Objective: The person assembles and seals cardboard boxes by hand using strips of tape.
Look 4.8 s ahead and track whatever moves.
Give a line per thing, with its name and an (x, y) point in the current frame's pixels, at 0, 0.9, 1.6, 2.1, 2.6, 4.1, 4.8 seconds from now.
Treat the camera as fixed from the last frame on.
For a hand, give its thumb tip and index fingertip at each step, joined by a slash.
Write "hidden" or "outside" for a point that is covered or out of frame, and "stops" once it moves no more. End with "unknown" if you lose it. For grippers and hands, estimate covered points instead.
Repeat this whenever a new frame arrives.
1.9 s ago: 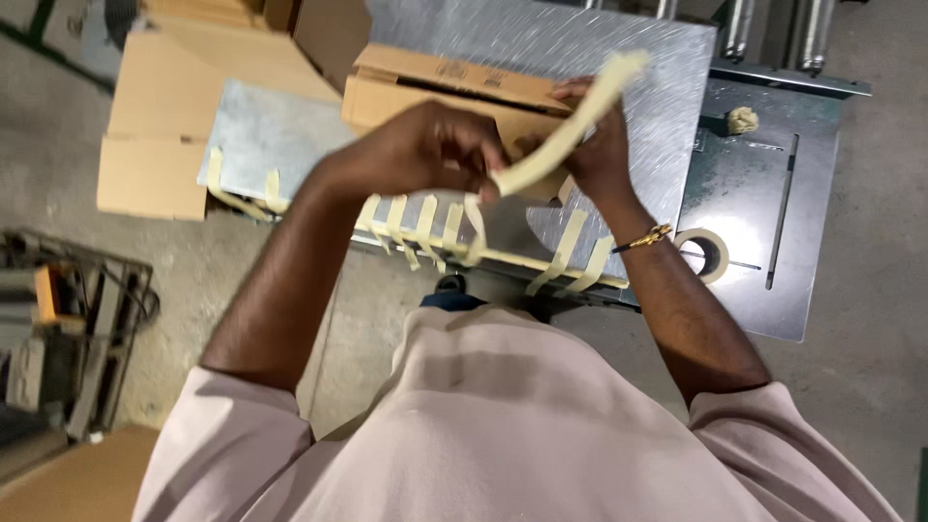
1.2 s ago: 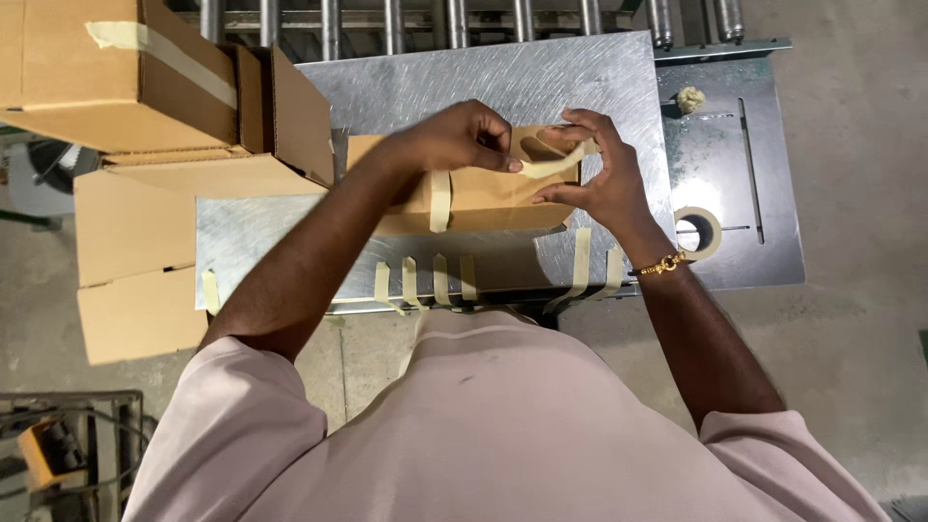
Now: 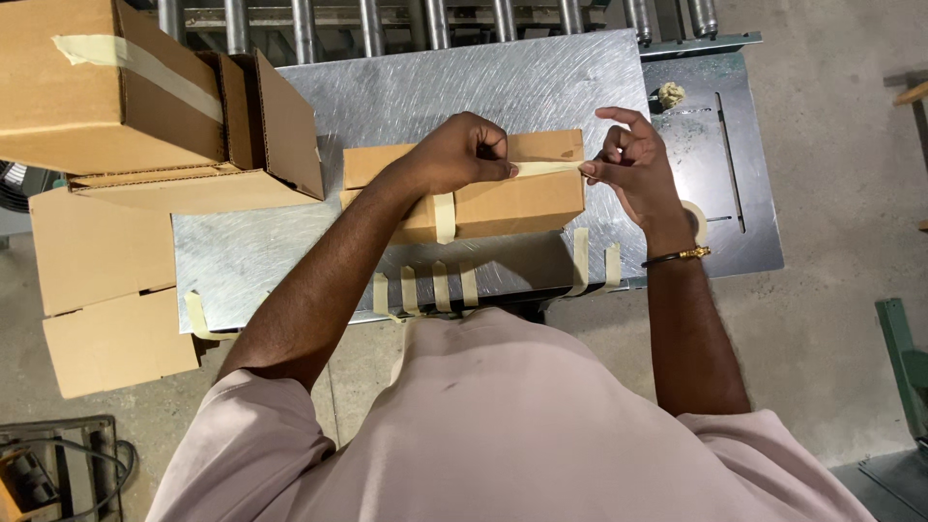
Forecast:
long narrow cardboard box: (467, 186) (468, 185) (467, 183) (459, 188) (428, 219) (423, 191) (430, 193)
masking tape strip: (525, 170) (524, 167) (522, 163) (480, 159) (421, 194) (396, 195) (399, 192)
left hand: (508, 176)/(502, 176) (508, 167)/(500, 171) (504, 167)/(494, 170) (470, 168)/(450, 133) (379, 199)/(374, 171) (326, 212)/(297, 196) (303, 193)/(277, 185)
right hand: (583, 166)/(599, 115) (588, 161)/(607, 110) (588, 156)/(589, 107) (510, 182)/(534, 120) (491, 255)/(495, 165) (484, 184)/(506, 126) (508, 167)/(507, 134)

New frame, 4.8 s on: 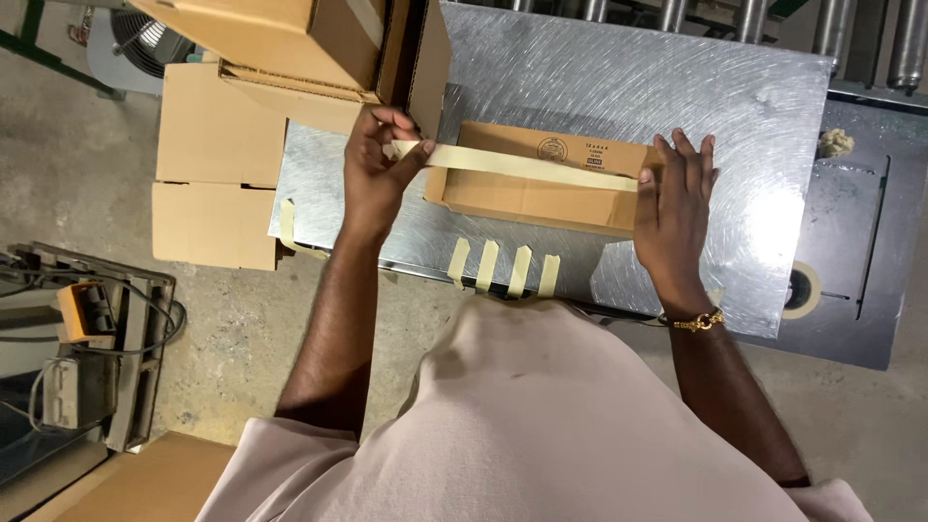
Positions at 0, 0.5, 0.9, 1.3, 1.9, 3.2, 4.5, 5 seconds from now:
long narrow cardboard box: (548, 177) (549, 176) (566, 179) (575, 179) (618, 197) (715, 195) (722, 190) (701, 194)
masking tape strip: (522, 168) (543, 173) (562, 178) (590, 179) (625, 223) hidden (862, 199) (836, 210)
left hand: (430, 141)/(408, 125) (433, 152)/(420, 146) (443, 164)/(427, 166) (480, 172)/(455, 162) (514, 179)/(481, 172) (603, 175)/(560, 168) (647, 118)/(631, 74) (860, 285)/(850, 159)
right hand: (644, 176)/(656, 140) (663, 182)/(659, 145) (664, 182)/(709, 144) (694, 174)/(696, 161) (784, 188)/(763, 157) (925, 209)/(908, 178) (721, 286)/(883, 214) (734, 298)/(871, 232)

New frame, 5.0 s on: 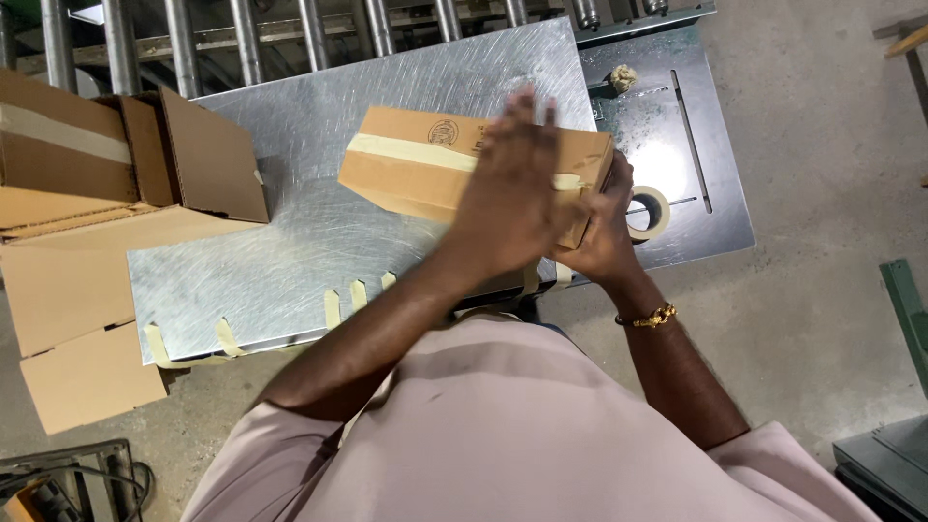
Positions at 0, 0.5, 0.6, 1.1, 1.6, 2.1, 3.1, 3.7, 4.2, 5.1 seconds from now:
long narrow cardboard box: (471, 171) (493, 148) (505, 142) (535, 181) (534, 115) (528, 170) stops
medium tan cardboard box: (75, 316) (75, 316) (75, 316) (75, 316) (75, 316) (75, 316) (120, 446) (379, 241) (360, 214) (342, 239)
masking tape strip: (457, 161) (480, 140) (467, 110) hidden hidden hidden (156, 314) hidden hidden hidden
left hand: (601, 196)/(548, 100) (690, 326)/(717, 245) (618, 257)/(600, 196) (440, 259)/(430, 144) (404, 92)/(403, 70) (147, 360)/(150, 363) outside (180, 394)/(185, 324) (258, 260)/(117, 193) (193, 255)/(146, 217)
right hand: (541, 246)/(613, 147) (605, 210)/(651, 164) (609, 198)/(649, 157) (645, 142)/(616, 161) (657, 108)/(650, 100) (621, 212)/(609, 210) (174, 504)/(205, 329) (393, 314)/(435, 251) (386, 319)/(400, 246) (367, 391)/(351, 275)

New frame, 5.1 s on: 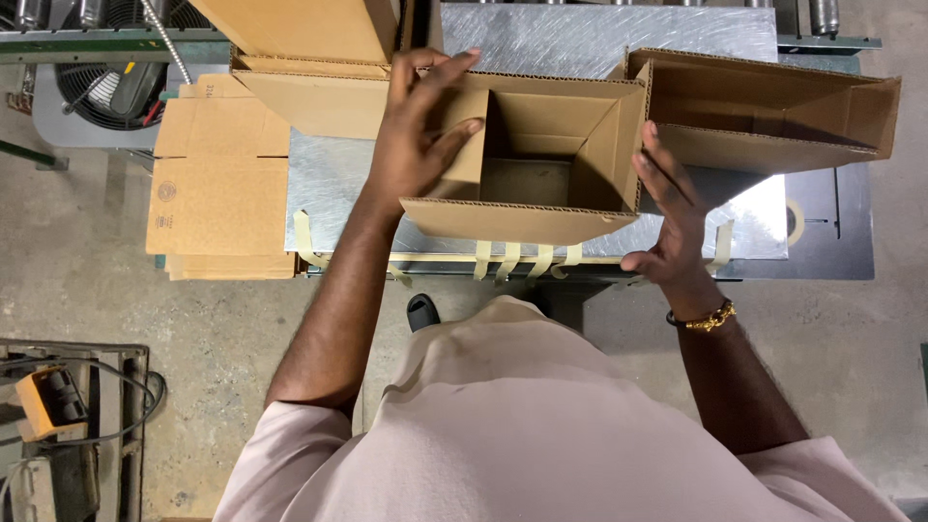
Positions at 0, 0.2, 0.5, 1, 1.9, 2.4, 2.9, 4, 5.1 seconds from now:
medium tan cardboard box: (529, 157) (538, 149) (541, 144) (541, 143) (528, 160) (527, 158) (526, 160) (494, 157) (494, 153)
masking tape strip: (573, 257) (573, 257) (573, 257) (573, 257) (577, 258) (594, 271) (616, 164) (511, 130) (515, 139)
left hand: (476, 111)/(472, 57) (474, 75)/(477, 63) (493, 107)/(507, 83) (425, 101)/(451, 24) (514, 174)/(497, 119) (513, 173)/(496, 120) (508, 173)/(497, 122) (431, 115)/(416, 136) (449, 118)/(446, 126)
right hand: (623, 267)/(636, 157) (613, 261)/(636, 164) (599, 245)/(581, 169) (588, 205)/(619, 162) (589, 273)/(591, 266) (599, 292)/(600, 291) (577, 170)/(574, 183) (574, 129)/(563, 110) (555, 142)/(542, 134)

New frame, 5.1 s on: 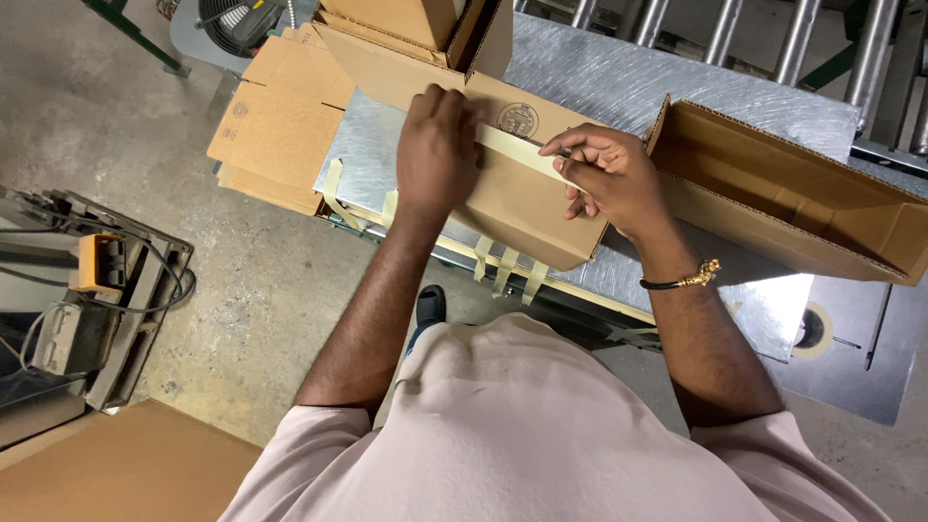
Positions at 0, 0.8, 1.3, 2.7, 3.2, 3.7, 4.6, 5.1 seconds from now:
medium tan cardboard box: (529, 171) (536, 172) (538, 166) (543, 169) (546, 183) (635, 228) (570, 142) (576, 103)
masking tape strip: (519, 151) (541, 164) (541, 158) (547, 166) (543, 184) hidden hidden hidden
left hand: (467, 114)/(462, 121) (475, 111)/(461, 113) (478, 109)/(463, 112) (492, 122)/(455, 116) (457, 164)/(452, 143) (402, 322)/(454, 223) (544, 265)/(549, 195) (462, 162)/(426, 126)
right hand: (553, 164)/(542, 152) (623, 175)/(627, 214) (604, 181)/(614, 208) (630, 188)/(616, 204) (654, 213)/(637, 210) (791, 324)/(747, 268) (564, 239)/(629, 213) (571, 242)/(616, 211)

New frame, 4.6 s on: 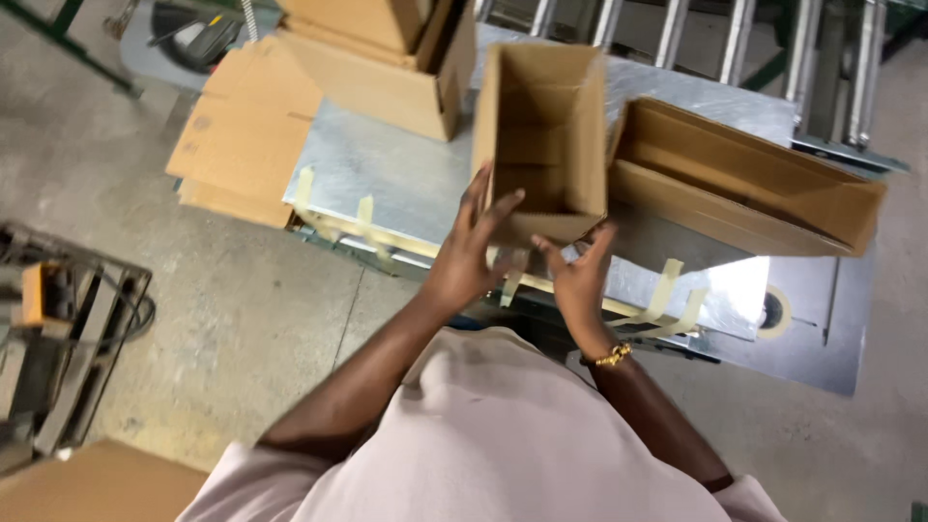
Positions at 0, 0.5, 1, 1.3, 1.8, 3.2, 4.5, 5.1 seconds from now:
medium tan cardboard box: (541, 142) (540, 108) stops
small brown cardboard box: (246, 133) (246, 133) (283, 130) (212, 100) (248, 176) (333, 154) (366, 147) (383, 170)
masking tape strip: (303, 193) (303, 193) (303, 193) (303, 193) hidden hidden (269, 219) (392, 144)
left hand: (524, 262)/(525, 192) (437, 166)/(399, 130) (242, 165)/(237, 179) (165, 150)/(154, 149) (155, 210)/(151, 177) (288, 135)/(257, 76) (272, 212)/(268, 218) (377, 142)/(372, 139)
right hand: (540, 238)/(600, 209) (547, 239)/(588, 207) (424, 234)/(434, 207) (346, 230)/(355, 207) (293, 262)/(367, 187) (366, 174)/(417, 120) (370, 192)/(390, 145) (409, 194)/(467, 138)

